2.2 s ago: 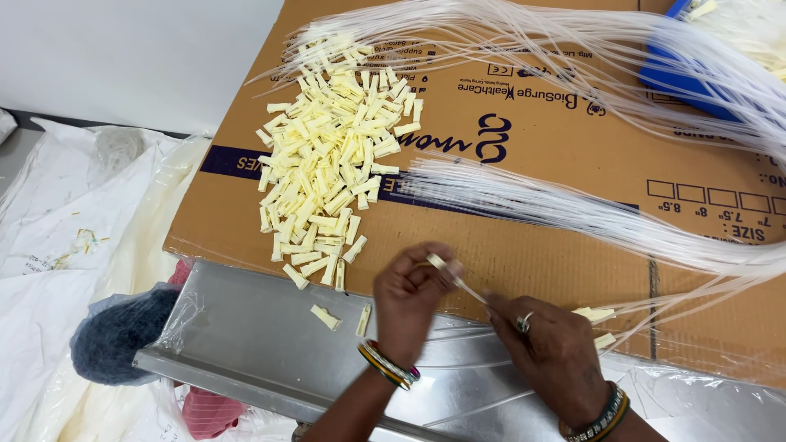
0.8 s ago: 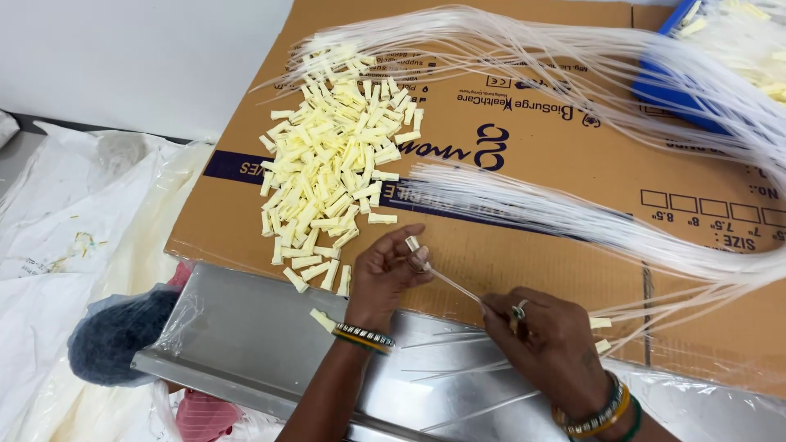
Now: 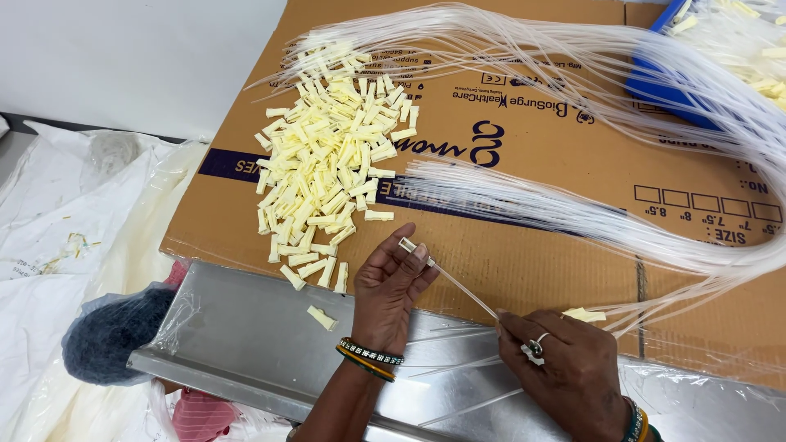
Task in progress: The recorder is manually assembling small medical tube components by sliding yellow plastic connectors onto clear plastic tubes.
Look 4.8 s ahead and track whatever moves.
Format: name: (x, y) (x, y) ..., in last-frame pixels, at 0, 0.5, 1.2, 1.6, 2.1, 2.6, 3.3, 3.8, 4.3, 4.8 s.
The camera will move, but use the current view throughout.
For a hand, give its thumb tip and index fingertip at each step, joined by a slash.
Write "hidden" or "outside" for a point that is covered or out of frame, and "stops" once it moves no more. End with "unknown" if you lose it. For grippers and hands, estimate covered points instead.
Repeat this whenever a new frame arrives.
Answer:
yellow plastic connector: (416, 252) (442, 271) (555, 332) hidden hidden hidden hidden hidden hidden hidden
clear plastic tube: (473, 297) (486, 312) (497, 309) hidden hidden hidden hidden hidden hidden hidden
yellow plastic connector: hidden hidden hidden hidden (367, 234) (397, 244) (440, 258) (472, 286) (512, 311) (512, 311)
clear plastic tube: hidden hidden hidden hidden (450, 252) (431, 280) (478, 287) (483, 298) (448, 302) (448, 302)
left hand: (419, 256)/(412, 227) (461, 279)/(449, 248) (437, 278)/(441, 258) (377, 217)/(383, 215) (372, 239)/(360, 227) (401, 253)/(400, 237) (443, 264)/(435, 232) (476, 294)/(468, 264) (360, 235)/(352, 215) (377, 241)/(378, 221)
right hand: (502, 332)/(504, 319) (507, 339)/(494, 311) (570, 348)/(564, 337) (610, 263)/(607, 262) (500, 264)/(495, 254) (467, 301)/(460, 283) (498, 318)/(501, 306) (493, 301)/(480, 273) (627, 283)/(638, 231) (562, 271)/(554, 260)

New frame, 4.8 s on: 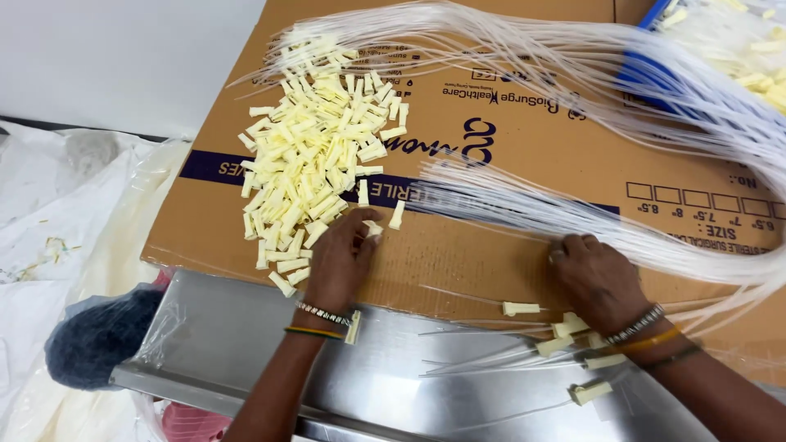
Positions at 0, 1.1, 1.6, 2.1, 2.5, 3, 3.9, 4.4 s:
yellow plastic connector: (372, 228) (413, 251) (414, 257) (466, 293) hidden hidden hidden hidden
clear plastic tube: hidden (459, 292) (457, 293) (480, 306) hidden hidden hidden hidden
yellow plastic connector: hidden (369, 210) (369, 210) (369, 210) (376, 223) (384, 240) (409, 254) (419, 263)
left hand: (377, 236)/(377, 216) (413, 257)/(411, 223) (419, 261)/(410, 231) (471, 302)/(471, 273) (390, 227)/(407, 212) (395, 243)/(390, 236) (409, 251)/(412, 235) (428, 262)/(423, 239)
right hand: (563, 264)/(554, 253) (485, 321)/(490, 317) (481, 325)/(487, 317) (481, 313)/(481, 271) (544, 325)/(537, 306) (564, 231)/(568, 229) (473, 311)/(475, 299) (475, 314)/(473, 300)

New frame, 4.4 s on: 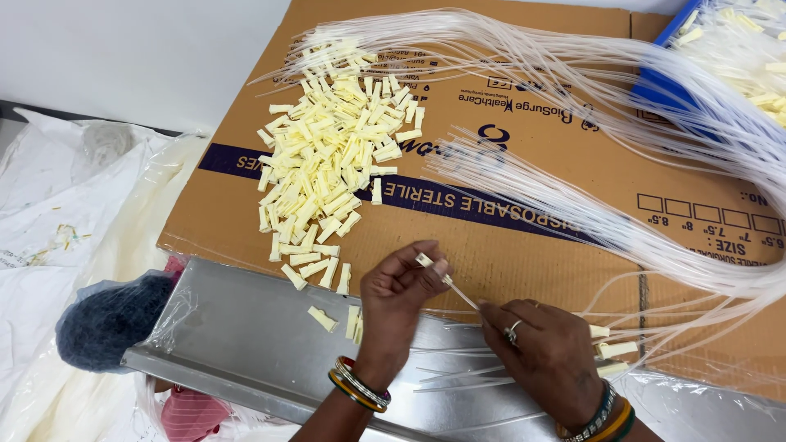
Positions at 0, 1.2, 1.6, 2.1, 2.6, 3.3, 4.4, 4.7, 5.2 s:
yellow plastic connector: hidden (406, 246) (414, 254) (440, 273) (522, 320) (553, 294) hidden hidden hidden
clear plastic tube: hidden (425, 281) (450, 290) (464, 300) (463, 290) (479, 282) hidden hidden hidden
yellow plastic connector: hidden hidden hidden hidden hidden (409, 232) (489, 295) (526, 273) hidden
clear plastic tube: hidden hidden hidden hidden hidden (564, 222) (435, 264) (471, 259) hidden
left hand: (440, 270)/(436, 246) (405, 247)/(407, 228) (415, 257)/(412, 229) (452, 284)/(439, 250) (411, 256)/(417, 241) (405, 219)/(408, 211) (476, 303)/(475, 271) (354, 250)/(380, 213) (372, 222)/(382, 196)
right hand: (484, 323)/(483, 309) (467, 300)/(456, 275) (474, 317)/(476, 305) (470, 313)/(479, 266) (577, 346)/(573, 331) (577, 237)/(583, 234) (491, 320)/(493, 294) (560, 316)/(550, 277) (570, 248)/(568, 237)

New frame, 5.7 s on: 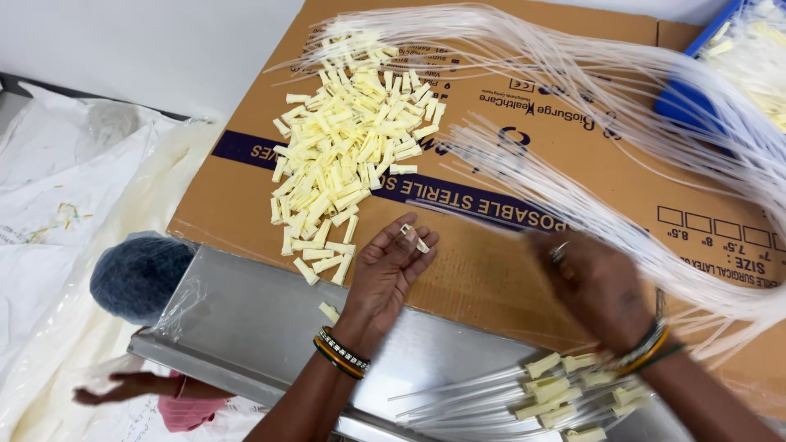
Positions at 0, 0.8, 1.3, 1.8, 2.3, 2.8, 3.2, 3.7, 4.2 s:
yellow plastic connector: (414, 238) (486, 289) hidden hidden hidden hidden hidden hidden hidden
clear plastic tube: (491, 226) (458, 258) hidden hidden hidden hidden hidden hidden hidden
yellow plastic connector: hidden hidden hidden hidden (435, 243) (458, 264) (546, 346) hidden hidden
clear plastic tube: hidden hidden hidden (465, 256) (477, 285) (487, 292) (483, 306) hidden hidden
clear plastic tube: hidden hidden hidden hidden hidden hidden hidden (574, 223) (439, 265)
left hand: (408, 235)/(416, 219) (478, 288)/(483, 266) (403, 168)/(404, 164) (425, 250)/(428, 247) (437, 245)/(438, 217) (474, 279)/(463, 239) (434, 262)/(438, 247) (404, 238)/(402, 212) (402, 231)/(388, 219)
right hand: (536, 254)/(530, 245) (494, 303)/(498, 273) (563, 249)/(555, 234) (506, 276)/(500, 263) (503, 320)/(507, 311) (502, 317)/(500, 294) (571, 341)/(569, 318) (609, 252)/(606, 255) (472, 282)/(474, 278)

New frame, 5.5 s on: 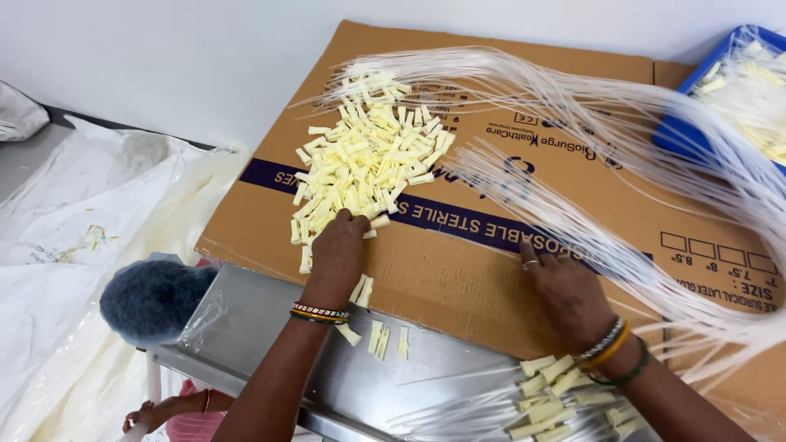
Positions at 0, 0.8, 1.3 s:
yellow plastic connector: hidden (438, 263) (473, 287)
left hand: (353, 234)/(360, 225) (440, 264)/(442, 243) (484, 300)/(480, 269)
right hand: (545, 275)/(527, 242) (506, 332)/(507, 322) (498, 326)/(498, 307)

